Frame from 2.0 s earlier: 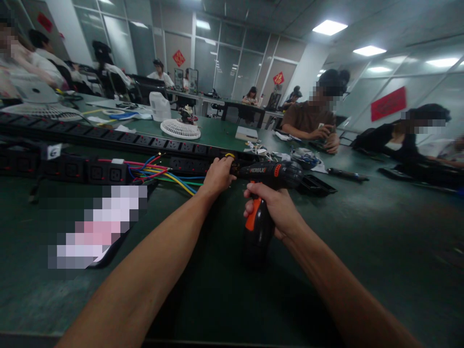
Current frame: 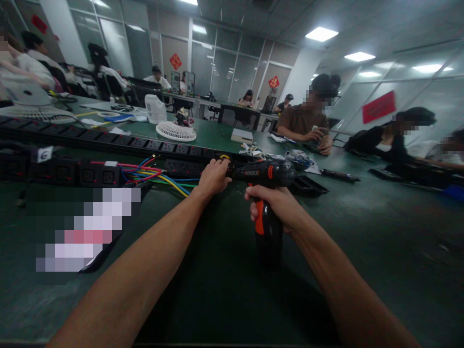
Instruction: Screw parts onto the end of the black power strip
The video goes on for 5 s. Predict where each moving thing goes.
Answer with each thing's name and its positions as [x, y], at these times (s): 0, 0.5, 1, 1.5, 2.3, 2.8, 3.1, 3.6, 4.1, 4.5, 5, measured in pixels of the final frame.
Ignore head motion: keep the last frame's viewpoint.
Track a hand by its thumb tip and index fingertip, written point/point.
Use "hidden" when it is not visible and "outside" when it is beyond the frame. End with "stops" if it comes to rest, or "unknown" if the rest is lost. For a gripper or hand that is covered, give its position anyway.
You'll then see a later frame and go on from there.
black and orange cordless drill: [268, 185] [269, 185] [268, 185] [268, 184] [273, 186] [279, 189] [281, 189] [283, 190] [282, 190] [284, 190] [280, 190]
right hand: [244, 191]/[250, 193] [245, 193]/[250, 191] [244, 194]/[250, 195] [245, 192]/[250, 193] [250, 192]/[254, 194] [257, 194]/[259, 196] [259, 195]/[260, 198] [261, 197]/[260, 199] [260, 198]/[262, 200] [258, 198]/[264, 201] [253, 198]/[261, 202]

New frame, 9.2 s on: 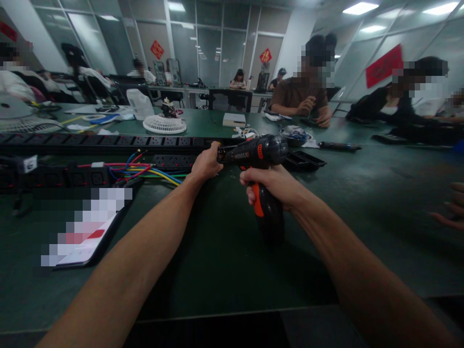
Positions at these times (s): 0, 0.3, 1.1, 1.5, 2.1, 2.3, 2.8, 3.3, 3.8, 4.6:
right hand: [240, 181]/[247, 180] [241, 181]/[247, 181] [240, 181]/[245, 181] [239, 180]/[244, 179] [238, 179]/[239, 175] [239, 178]/[245, 178] stops

